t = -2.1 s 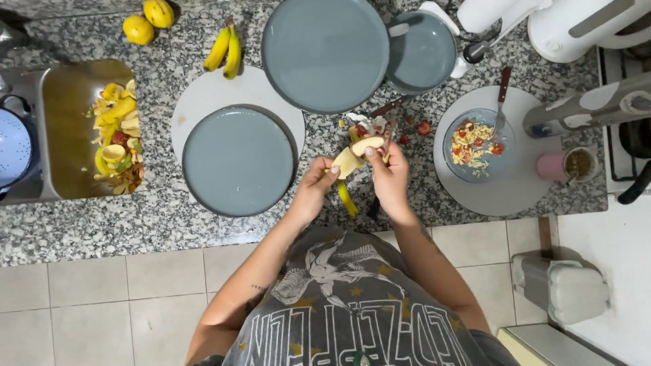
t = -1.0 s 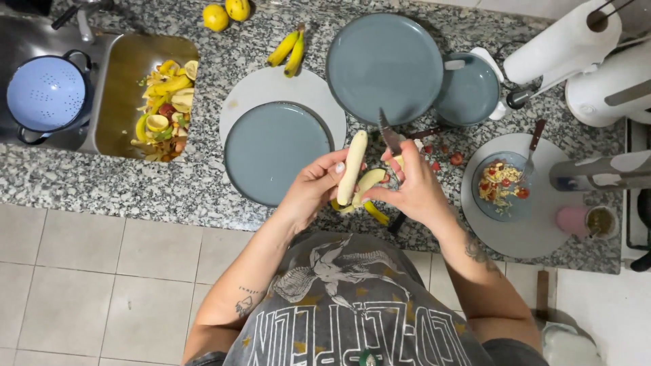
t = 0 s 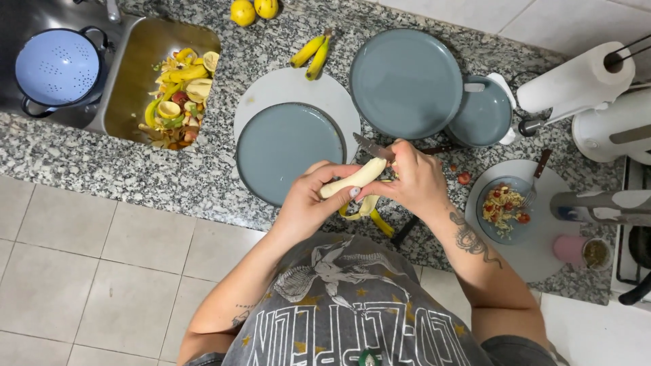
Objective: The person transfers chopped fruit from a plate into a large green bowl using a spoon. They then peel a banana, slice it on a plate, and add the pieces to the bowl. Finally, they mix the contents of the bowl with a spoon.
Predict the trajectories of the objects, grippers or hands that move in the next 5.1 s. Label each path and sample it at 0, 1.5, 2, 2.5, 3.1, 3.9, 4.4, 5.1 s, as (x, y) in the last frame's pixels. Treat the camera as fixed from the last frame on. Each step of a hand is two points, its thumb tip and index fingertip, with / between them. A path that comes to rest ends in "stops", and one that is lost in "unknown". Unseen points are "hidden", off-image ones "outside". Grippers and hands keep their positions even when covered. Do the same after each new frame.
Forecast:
peeled banana: (356, 179) (351, 164) (345, 160) (338, 154) (317, 150) (284, 135) (279, 145) (283, 153)
small knife with pale handle: (376, 149) (342, 153) (336, 148) (320, 154) (306, 151) (302, 146) (305, 148) (296, 153)
left hand: (354, 192)/(356, 168) (303, 149)/(349, 148) (294, 149)/(335, 138) (285, 147)/(327, 127) (297, 134)/(323, 125) (278, 134)/(279, 135) (283, 154)/(273, 136) (283, 161)/(276, 156)
right hand: (357, 195)/(392, 161) (347, 176)/(353, 146) (323, 189)/(350, 149) (323, 182)/(329, 156) (308, 184)/(315, 182) (307, 144)/(307, 167) (315, 158)/(312, 138) (315, 174)/(302, 158)

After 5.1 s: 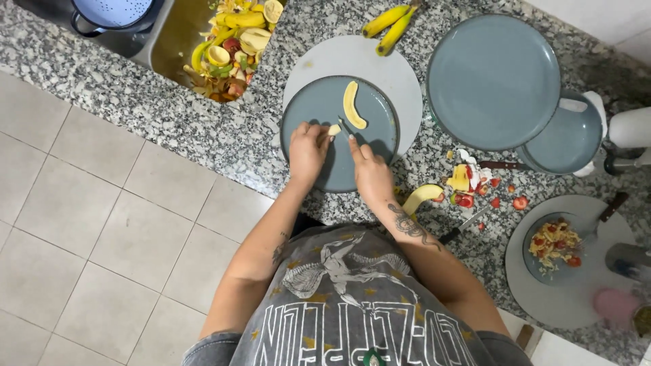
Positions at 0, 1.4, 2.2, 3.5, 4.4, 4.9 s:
peeled banana: (334, 130) (326, 134) (326, 132) (322, 118) stops
small knife with pale handle: (348, 133) (338, 136) (336, 134) (332, 117) (331, 120) (329, 127)
left hand: (332, 140)/(326, 132) (322, 154)/(316, 142) (320, 150)/(314, 140) (319, 128)/(315, 119) stops
right hand: (363, 162)/(354, 140) (355, 166)/(342, 142) (352, 165)/(341, 142) (351, 150)/(338, 126) (348, 151)/(337, 128) (345, 153)/(332, 129)

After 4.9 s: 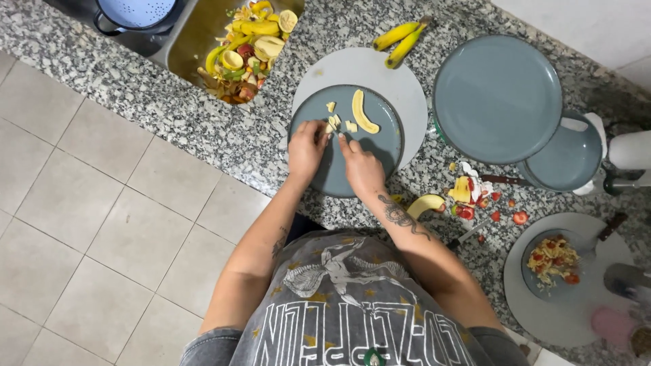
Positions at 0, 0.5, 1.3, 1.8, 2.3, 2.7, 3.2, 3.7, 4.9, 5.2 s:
peeled banana: (333, 124) (331, 128) (332, 129) (335, 128) (335, 124) (334, 123) (335, 123) (337, 123) (369, 124) (349, 102)
small knife with pale handle: (339, 134) (339, 130) (335, 134) (340, 134) (341, 130) (340, 132) (333, 137) (345, 134) (389, 163) (375, 173)
left hand: (327, 136)/(324, 125) (326, 147)/(320, 134) (326, 147)/(322, 134) (329, 142)/(323, 134) (328, 141)/(322, 135) (328, 140)/(321, 135) (326, 140)/(321, 135) (325, 138)/(319, 134) (364, 134)/(370, 121) (365, 127)/(375, 116)
right hand: (353, 160)/(342, 137) (354, 159)/(344, 137) (351, 164)/(341, 142) (353, 164)/(343, 142) (355, 160)/(346, 137) (355, 159)/(345, 138) (349, 165)/(338, 144) (359, 164)/(348, 141) (400, 187)/(393, 178) (392, 195)/(381, 184)

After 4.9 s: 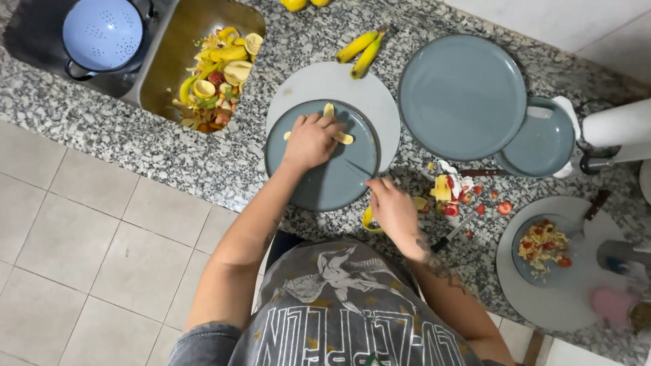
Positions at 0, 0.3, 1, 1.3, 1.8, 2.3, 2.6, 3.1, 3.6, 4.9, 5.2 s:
peeled banana: (339, 134) (319, 113) (306, 139) stops
small knife with pale handle: (360, 171) (349, 182) (338, 140) (326, 148) (318, 148) (316, 144) (312, 146) (314, 143) (307, 146) (302, 143) (307, 145)
left hand: (335, 144)/(339, 131) (338, 136)/(346, 124) (300, 146)/(300, 137) (298, 149)/(294, 140) (299, 150)/(296, 142) (300, 150)/(296, 142) (300, 150)/(296, 143) (300, 148)/(295, 142) (300, 150)/(296, 144) (295, 159)/(289, 150) (295, 160)/(289, 151)
right hand: (374, 193)/(366, 185) (368, 202)/(356, 192) (348, 152)/(343, 143) (339, 177)/(330, 159) (333, 173)/(324, 153) (331, 170)/(322, 150) (328, 172)/(318, 152) (329, 171)/(319, 151) (325, 174)/(314, 154) stops

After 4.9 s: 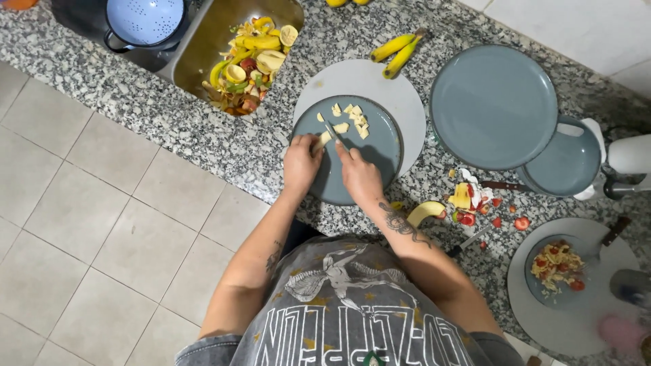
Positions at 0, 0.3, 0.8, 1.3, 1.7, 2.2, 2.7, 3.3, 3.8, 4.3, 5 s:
small knife with pale handle: (333, 134) (337, 137) (331, 142) (337, 138) (331, 140) (330, 139) (328, 140) (334, 142) (327, 145) (322, 149) (323, 149)
right hand: (347, 164)/(338, 144) (351, 165)/(342, 144) (345, 171)/(336, 150) (350, 167)/(342, 146) (345, 167)/(336, 146) (345, 167)/(335, 147) (343, 170)/(333, 150) (346, 169)/(338, 148) (342, 173)/(332, 152) (339, 174)/(328, 156) (338, 177)/(328, 158)

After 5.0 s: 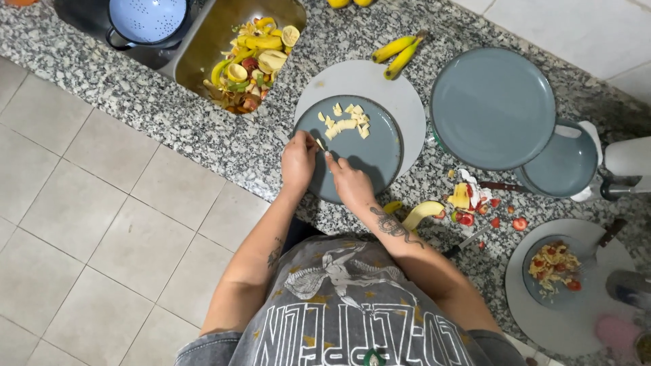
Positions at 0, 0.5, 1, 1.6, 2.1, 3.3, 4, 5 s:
peeled banana: (344, 124) (343, 124) (345, 121) (345, 121) (345, 121) (298, 131) (490, 110) (510, 110)
small knife with pale handle: (323, 147) (321, 149) (352, 156) (532, 182) (552, 167) (463, 172) (491, 148) (535, 142)
gray-blue dinner plate: (347, 149) (347, 149) (347, 149) (347, 149) (349, 147) (305, 171) (500, 142) (489, 135)
gray-blue dinner plate: (493, 109) (493, 109) (493, 109) (493, 109) (496, 108) (367, 146) stops
left hand: (317, 150)/(310, 143) (315, 152)/(309, 143) (349, 156)/(350, 148) (291, 159)/(277, 152) (305, 169)/(302, 159) (244, 221)/(251, 182) (464, 165)/(462, 149) (452, 145)/(453, 131)
right hand: (339, 176)/(328, 157) (337, 176)/(326, 157) (359, 165)/(358, 157) (499, 183)/(501, 196) (505, 162)/(526, 170) (447, 184)/(455, 189) (509, 175)/(506, 160) (550, 167)/(548, 157)

